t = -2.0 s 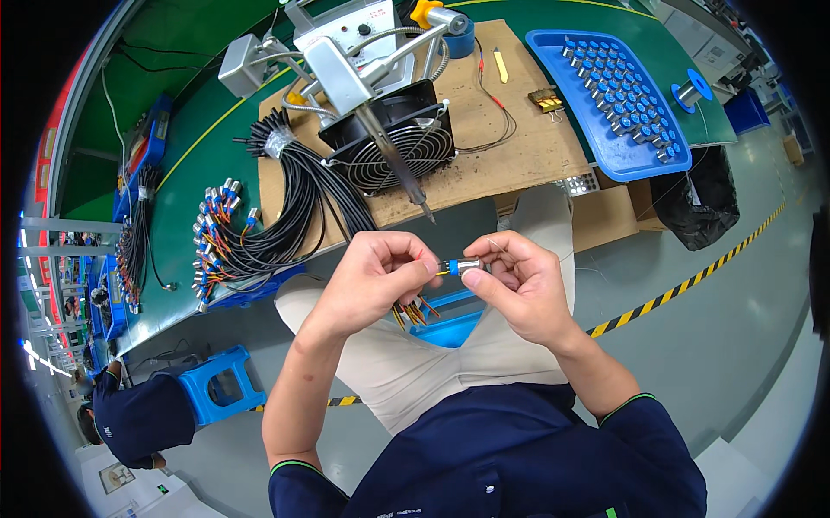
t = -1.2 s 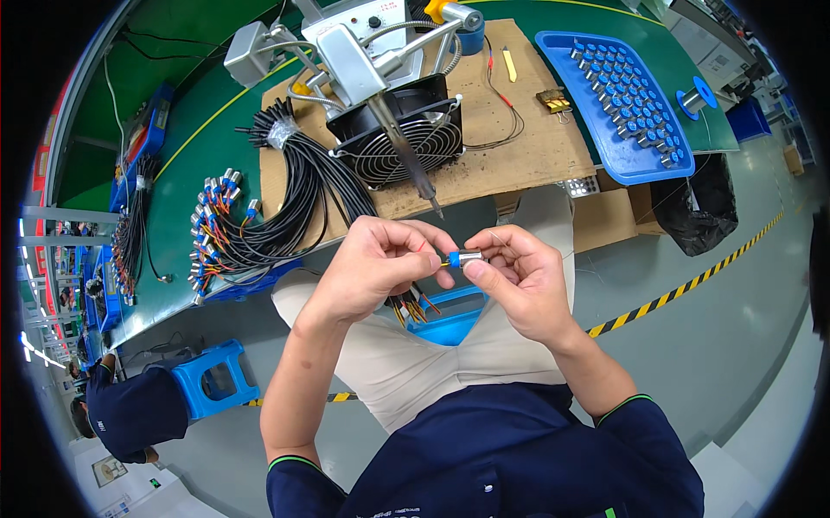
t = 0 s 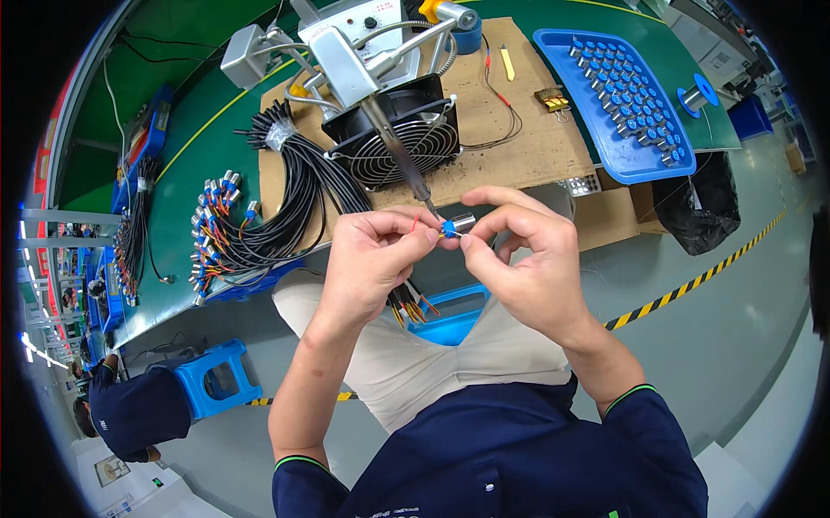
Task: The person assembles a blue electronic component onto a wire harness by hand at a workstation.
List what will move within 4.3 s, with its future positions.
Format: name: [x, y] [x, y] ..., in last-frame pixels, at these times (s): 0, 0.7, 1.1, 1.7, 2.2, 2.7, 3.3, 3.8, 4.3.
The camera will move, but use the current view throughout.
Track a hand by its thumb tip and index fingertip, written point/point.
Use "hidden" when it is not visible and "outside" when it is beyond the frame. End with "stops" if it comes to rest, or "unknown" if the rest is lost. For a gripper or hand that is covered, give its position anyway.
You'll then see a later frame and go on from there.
black cable with colored leads: [421, 228] [421, 226] [420, 223] [418, 221] [417, 220] [418, 221] [424, 232] [437, 244] [437, 245]
left hand: [428, 230]/[438, 237] [428, 230]/[433, 231] [427, 226]/[428, 229] [423, 223]/[426, 225] [423, 224]/[426, 224] [423, 225]/[426, 226] [427, 234]/[432, 236] [426, 237]/[436, 240] [429, 244]/[435, 244]

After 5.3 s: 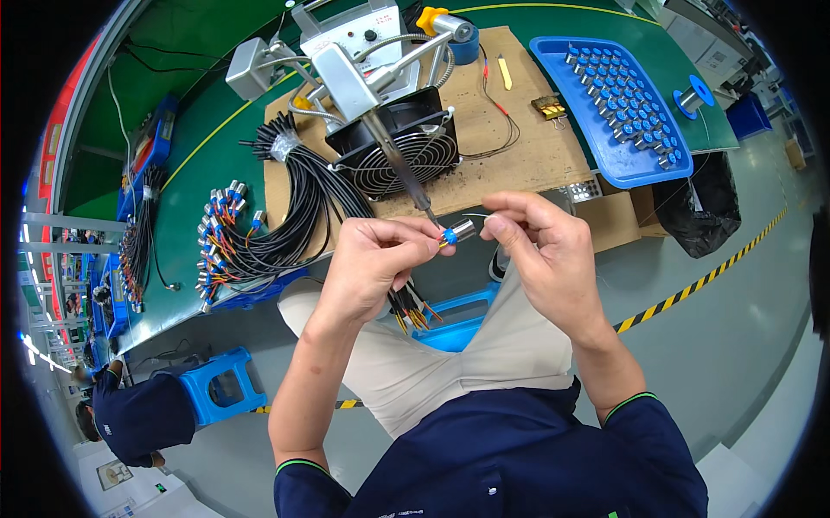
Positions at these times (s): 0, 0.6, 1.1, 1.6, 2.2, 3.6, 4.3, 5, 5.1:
blue and silver push-button switch: [458, 233] [455, 229] [457, 222] [453, 221] [451, 221] [456, 231] [460, 247] [474, 261] [474, 261]
black cable with colored leads: [437, 246] [437, 243] [438, 237] [434, 236] [434, 236] [438, 245] [436, 260] [417, 279] [417, 279]
thin solder wire: [477, 215] [453, 241] [452, 236] [448, 236] [447, 236] [451, 245] [481, 216] [492, 233] [492, 232]
left hand: [429, 247]/[438, 247] [429, 245]/[436, 244] [430, 240]/[435, 240] [426, 240]/[430, 243] [424, 243]/[428, 241] [429, 247]/[434, 247] [433, 268]/[434, 257] [428, 288]/[425, 279] [425, 289]/[424, 279]
right hand: [488, 221]/[486, 215] [462, 245]/[466, 243] [461, 243]/[469, 240] [458, 243]/[468, 239] [455, 243]/[466, 240] [459, 254]/[470, 251] [464, 242]/[461, 236] [472, 240]/[481, 270] [474, 240]/[483, 270]

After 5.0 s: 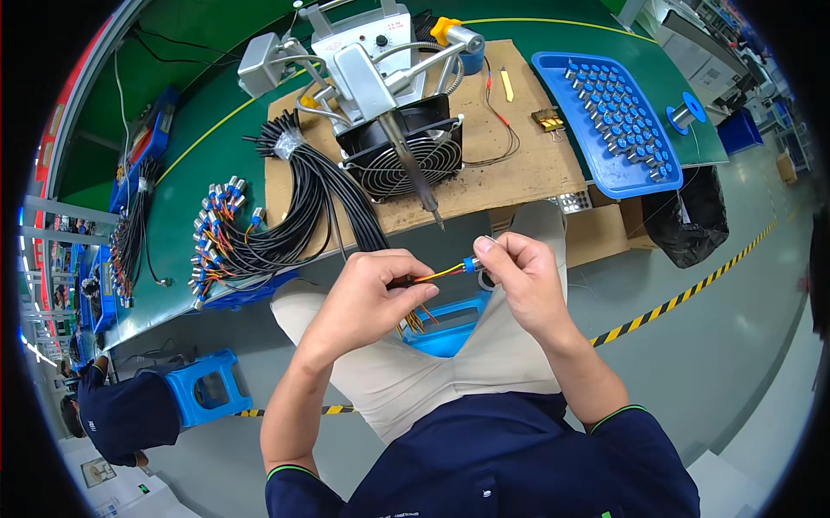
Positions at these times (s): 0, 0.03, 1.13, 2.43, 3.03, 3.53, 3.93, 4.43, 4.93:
blue and silver push-button switch: [473, 264] [473, 264] [199, 224] hidden hidden hidden hidden hidden hidden
black cable with colored leads: [418, 280] [417, 280] [242, 260] hidden hidden hidden hidden hidden hidden
black cable with colored leads: hidden hidden hidden [368, 291] [358, 294] [361, 293] [339, 309] [411, 320] [433, 316]
thin solder wire: [492, 237] [491, 237] [471, 290] [469, 307] hidden hidden hidden [453, 329] [455, 339]
left hand: [428, 288]/[425, 280] [426, 290]/[424, 280] [207, 205]/[200, 204] [374, 265]/[365, 253] [339, 264]/[358, 263] [336, 265]/[349, 261] [335, 284]/[324, 264] [415, 345]/[427, 328] [422, 313]/[435, 292]
right hand: [473, 243]/[479, 273] [475, 243]/[482, 273] [471, 299]/[479, 310] [468, 316]/[476, 324] [457, 318]/[465, 324] [452, 319]/[468, 330] [440, 325]/[456, 332] [459, 339]/[458, 334] [445, 352]/[457, 334]

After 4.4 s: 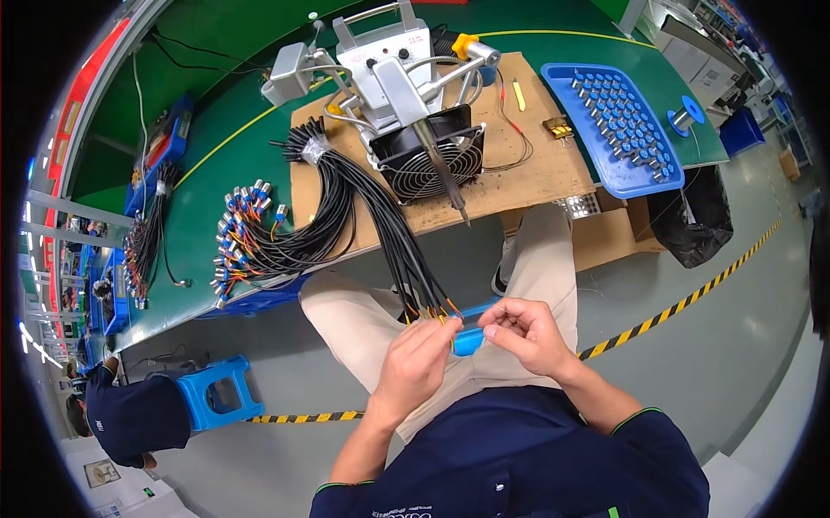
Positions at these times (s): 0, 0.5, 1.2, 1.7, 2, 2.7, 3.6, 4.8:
black cable with colored leads: [438, 315] [461, 309] [473, 316] [468, 319] [452, 318] [447, 303] [467, 303] [451, 294]
left hand: [442, 338]/[454, 321] [449, 307]/[463, 286] [469, 326]/[471, 318] [456, 327]/[453, 324] [449, 322]/[448, 320] [436, 305]/[438, 304] [460, 318]/[466, 311] [449, 297]/[449, 291]
right hand: [483, 332]/[481, 329] [471, 343]/[484, 325] [486, 322]/[492, 318] [481, 321]/[487, 319] [477, 333]/[485, 317] [462, 318]/[470, 316] [464, 318]/[470, 325] [573, 250]/[572, 261]

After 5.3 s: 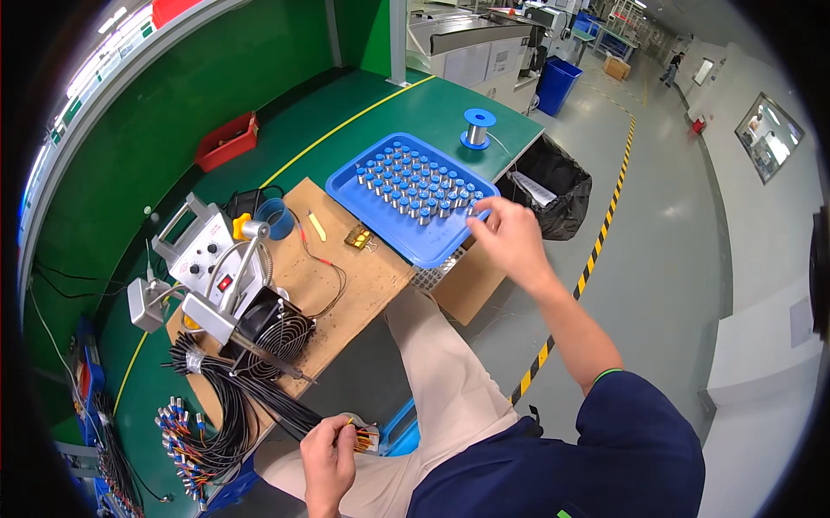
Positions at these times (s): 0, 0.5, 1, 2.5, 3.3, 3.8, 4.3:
blue and silver push-button switch: [475, 212] [468, 223] [498, 258] [371, 389] [352, 390] [344, 391] [337, 391]
black cable with colored leads: [348, 422] [348, 418] [354, 417] [353, 408] [343, 408] [340, 403] [333, 400]
left hand: [344, 428]/[345, 426] [347, 421]/[346, 418] [352, 423]/[352, 419] [353, 413]/[351, 408] [344, 411]/[347, 411] [340, 409]/[344, 404] [333, 406]/[337, 401]
right hand: [466, 226]/[474, 219] [457, 227]/[472, 227] [499, 261]/[500, 230] [378, 397]/[368, 380] [358, 386]/[355, 381] [348, 384]/[348, 381] [339, 383]/[341, 380]

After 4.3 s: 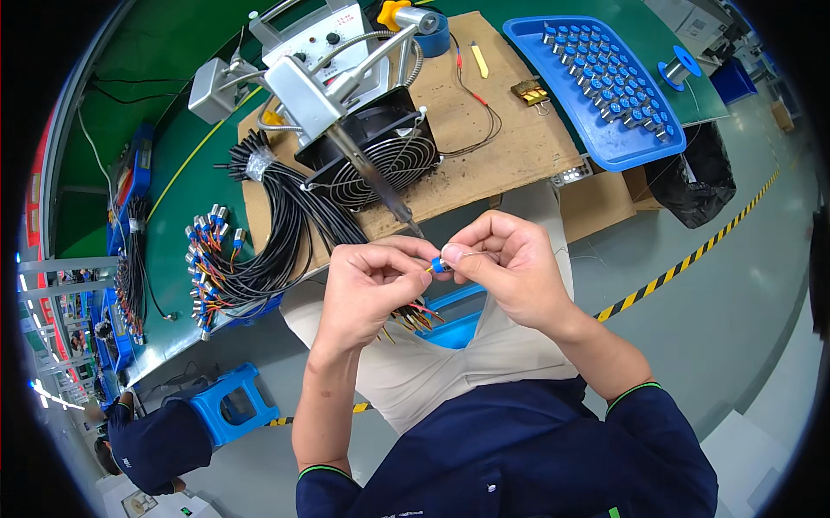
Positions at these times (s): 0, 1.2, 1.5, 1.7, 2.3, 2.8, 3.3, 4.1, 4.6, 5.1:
blue and silver push-button switch: [442, 264] [445, 248] [443, 238] [446, 235] stops
black cable with colored leads: [424, 271] [422, 259] [420, 250] stops
thin solder wire: hidden [486, 200] [476, 227] [480, 213] [445, 247] [440, 245] stops
left hand: [420, 278]/[429, 274] [420, 267]/[426, 264] [420, 256]/[426, 254] [419, 254]/[425, 253] [419, 254]/[426, 252] [414, 254]/[422, 249] stops
right hand: [446, 253]/[449, 250] [496, 212]/[483, 210] [496, 224]/[491, 221] [497, 218]/[498, 218] [456, 259]/[472, 258] [451, 257]/[469, 256] [449, 257]/[466, 253] [448, 256]/[463, 255] stops

